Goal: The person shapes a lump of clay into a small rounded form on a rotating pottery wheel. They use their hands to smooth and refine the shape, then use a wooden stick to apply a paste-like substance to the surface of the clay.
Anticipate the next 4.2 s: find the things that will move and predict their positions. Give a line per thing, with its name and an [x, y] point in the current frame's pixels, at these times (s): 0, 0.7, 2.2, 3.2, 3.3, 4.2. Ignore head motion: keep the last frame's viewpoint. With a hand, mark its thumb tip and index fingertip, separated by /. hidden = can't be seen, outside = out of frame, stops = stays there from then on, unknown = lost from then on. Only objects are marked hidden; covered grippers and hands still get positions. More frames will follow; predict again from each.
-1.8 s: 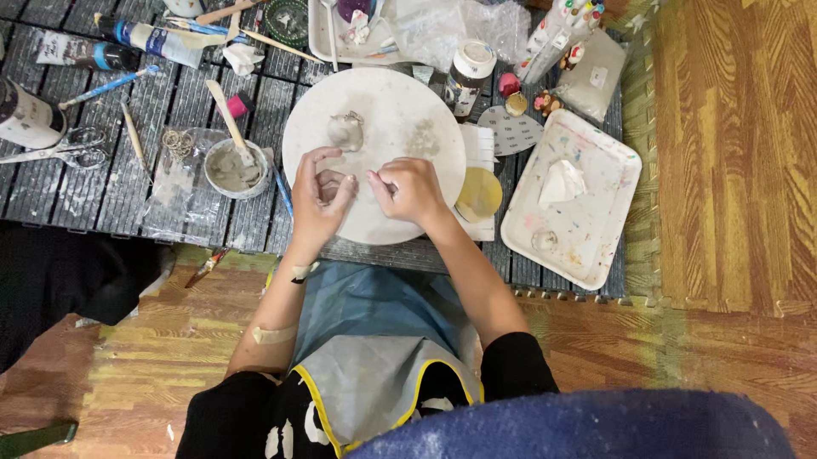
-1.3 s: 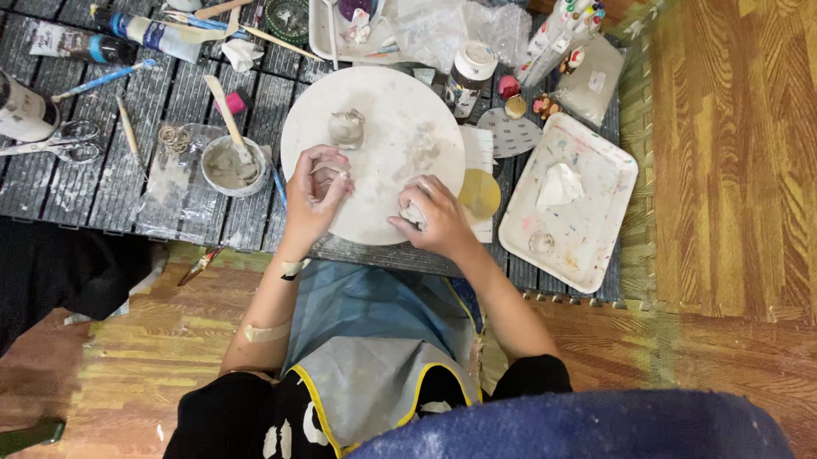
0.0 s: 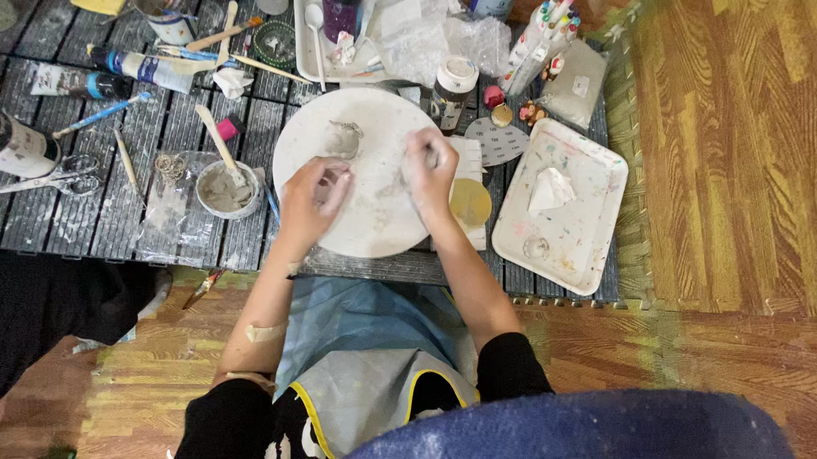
large lump of gray clay: [430, 156] [395, 148] [376, 167] [414, 177] [417, 184] [372, 188]
left hand: [352, 175]/[348, 162] [384, 127]/[389, 129] [371, 153]/[366, 135] [414, 205]/[397, 148] [412, 213]/[396, 153] [364, 153]/[379, 171]
right hand: [407, 133]/[407, 145] [396, 144]/[396, 129] [419, 180]/[397, 149] [412, 178]/[416, 151] [409, 177]/[416, 161] [389, 238]/[387, 159]

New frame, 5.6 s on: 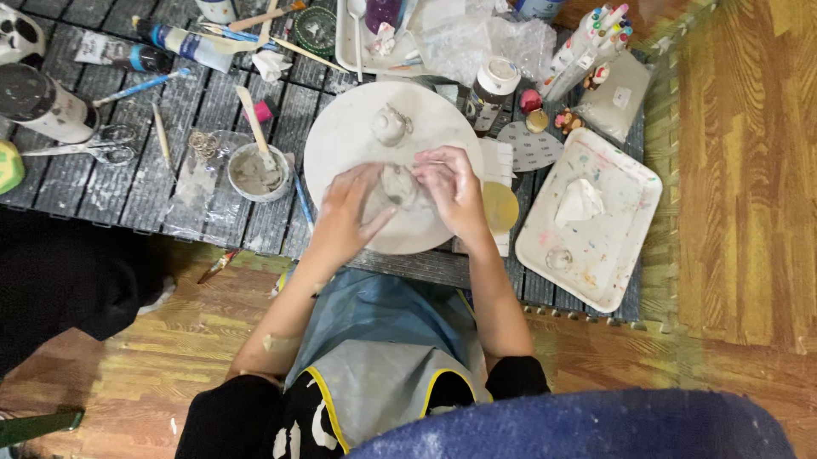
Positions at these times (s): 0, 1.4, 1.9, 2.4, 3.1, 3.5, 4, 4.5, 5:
large lump of gray clay: [397, 185] [409, 188] [415, 176] [413, 181] [414, 180] [411, 174] [409, 176] [406, 180] [403, 184]
left hand: [393, 211]/[378, 168] [390, 204]/[386, 159] [403, 191]/[416, 151] [404, 192]/[415, 166] [403, 201]/[408, 171] [406, 182]/[401, 165] [396, 189]/[394, 147] [276, 212]/[275, 200] [341, 219]/[339, 205]
right hand: [425, 173]/[430, 154] [433, 173]/[442, 155] [415, 194]/[426, 158] [426, 182]/[427, 168] [411, 198]/[427, 162] [418, 173]/[430, 163] [434, 164]/[437, 143] [368, 171]/[388, 178] [413, 146]/[420, 129]

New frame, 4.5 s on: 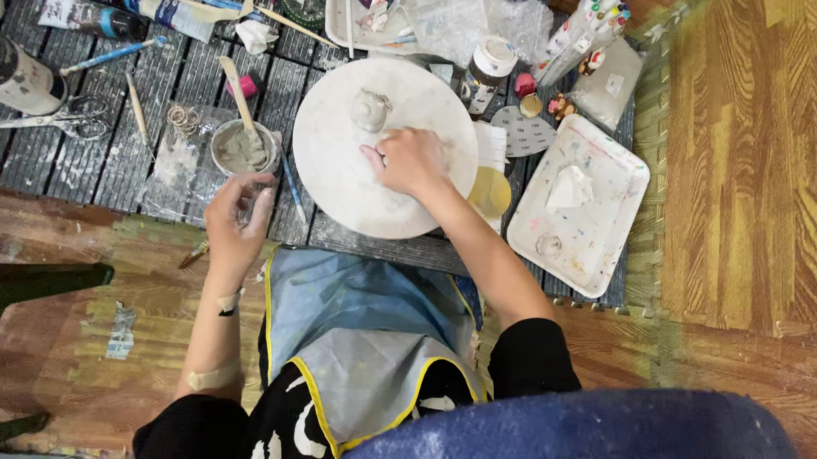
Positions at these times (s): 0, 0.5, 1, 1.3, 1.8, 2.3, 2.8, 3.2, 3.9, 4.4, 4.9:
large lump of gray clay: [406, 163] [403, 167] [393, 169] [386, 164] [382, 165] [382, 166] [382, 167] [382, 169] [395, 185] [376, 183] [370, 179]
left hand: [268, 193]/[267, 180] [336, 202]/[335, 188] [371, 185]/[362, 167] [387, 179]/[385, 151] [390, 168]/[387, 151] [391, 172]/[384, 166] [282, 190]/[264, 173] [274, 190]/[199, 148] [363, 218]/[351, 180] [357, 172]/[368, 160] [381, 222]/[377, 203]
right hand: [364, 152]/[384, 160] [415, 128]/[422, 110] [400, 131]/[402, 147] [396, 139]/[396, 139] [391, 132]/[398, 151] [390, 142]/[397, 157] [363, 156]/[382, 159] [367, 157]/[382, 148] [408, 166]/[408, 171] [392, 193]/[396, 160] [377, 168]/[383, 158]

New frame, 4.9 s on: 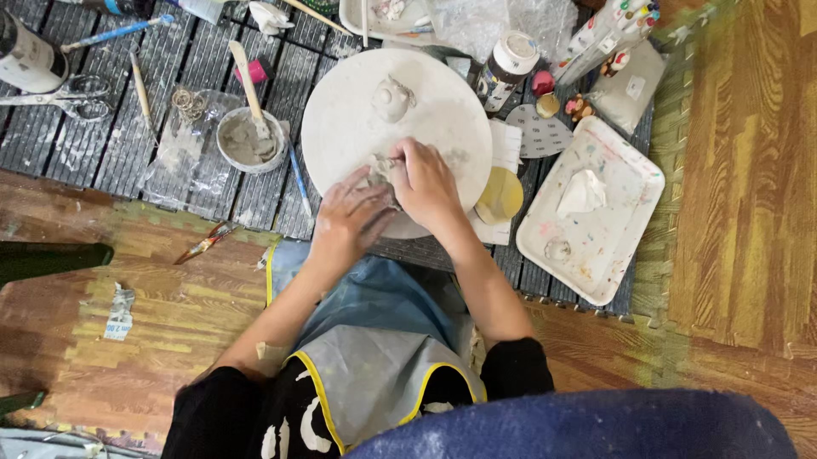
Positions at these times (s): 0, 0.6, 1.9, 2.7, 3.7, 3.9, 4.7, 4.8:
large lump of gray clay: [383, 173] [392, 179] [386, 168] [419, 178] stops
small cup of gray clay paste: [251, 140] [251, 140] [254, 137] [345, 174] [361, 190] stops
flat wooden stick: [249, 89] [249, 89] [249, 89] [360, 129] [406, 197] [401, 221] [401, 216] [400, 226]
left hand: [392, 216]/[388, 196] [390, 214]/[392, 205] [292, 165]/[204, 115] [376, 200]/[294, 147] [381, 209]/[330, 168] [382, 212]/[333, 167] stops
right hand: [389, 161]/[395, 150] [381, 147]/[394, 155] [391, 167]/[410, 156] [417, 178]/[426, 169] [399, 202]/[396, 191] [401, 219]/[392, 212] [408, 220]/[403, 211] [405, 229]/[400, 221]

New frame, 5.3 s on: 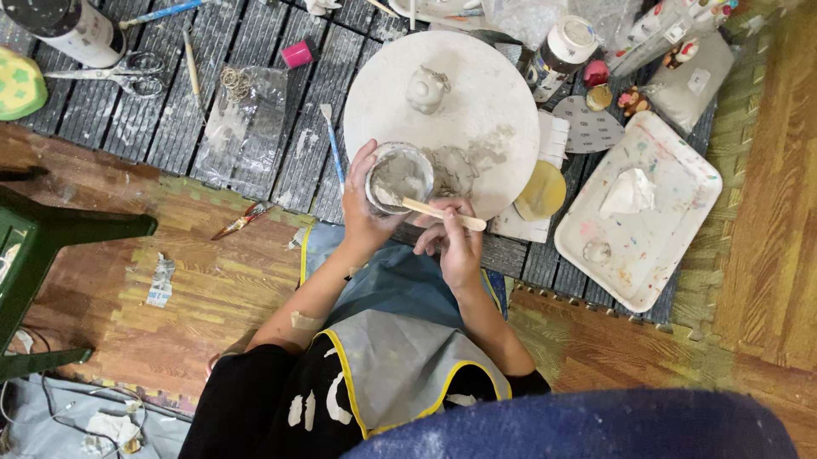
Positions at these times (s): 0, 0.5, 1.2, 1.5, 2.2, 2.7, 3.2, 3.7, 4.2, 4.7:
small cup of gray clay paste: [400, 179] [354, 167] [304, 148] [302, 157] stops
flat wooden stick: [434, 212] [510, 198] [496, 198] [509, 195] [504, 185] [494, 187] [503, 186] [505, 202] [479, 209] [483, 211]
left hand: [420, 202]/[374, 154] [384, 204]/[325, 138] [334, 170]/[272, 127] [344, 188]/[262, 147] [390, 210]/[389, 201] [380, 199]/[377, 173] stops
right hand: [453, 209]/[438, 207] [533, 206]/[522, 198] [506, 209]/[499, 203] [531, 205]/[518, 199] [524, 192]/[515, 185] [513, 194]/[504, 189] [534, 200]/[521, 194] [523, 210]/[522, 209] [487, 226]/[490, 223] [499, 225]/[496, 214]

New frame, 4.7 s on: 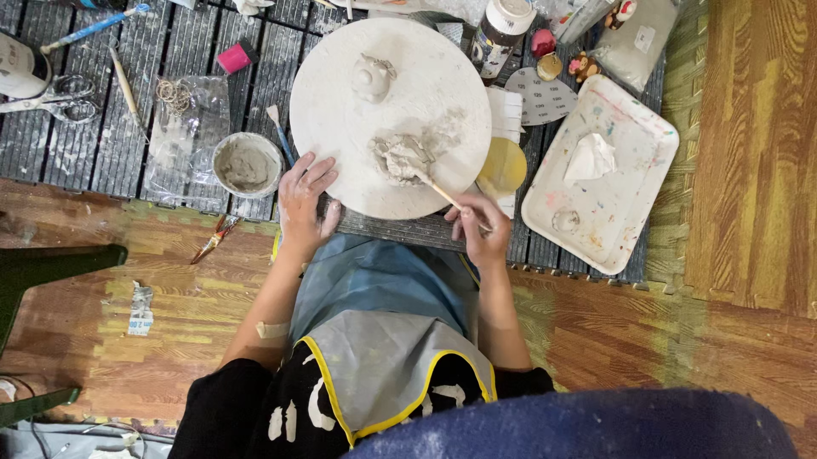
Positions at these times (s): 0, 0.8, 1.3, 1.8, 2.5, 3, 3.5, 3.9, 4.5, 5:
flat wooden stick: [447, 196] [473, 179] [447, 168] [438, 166] [441, 179] [460, 160] [453, 156] [456, 154] [485, 170] [459, 154]
left hand: [339, 198]/[332, 175] [339, 199]/[334, 174] [338, 199]/[332, 176] [337, 200]/[332, 175] [337, 200]/[333, 174] [354, 208]/[356, 196] [388, 226]/[393, 211] [387, 223]/[390, 212] stops
right hand: [463, 208]/[460, 197] [496, 193]/[491, 187] [469, 186]/[464, 170] [454, 182]/[453, 171] [466, 203]/[462, 193] [483, 177]/[479, 167] [472, 178]/[470, 170] [474, 174]/[473, 168] [506, 195]/[505, 183] [482, 169]/[472, 167]

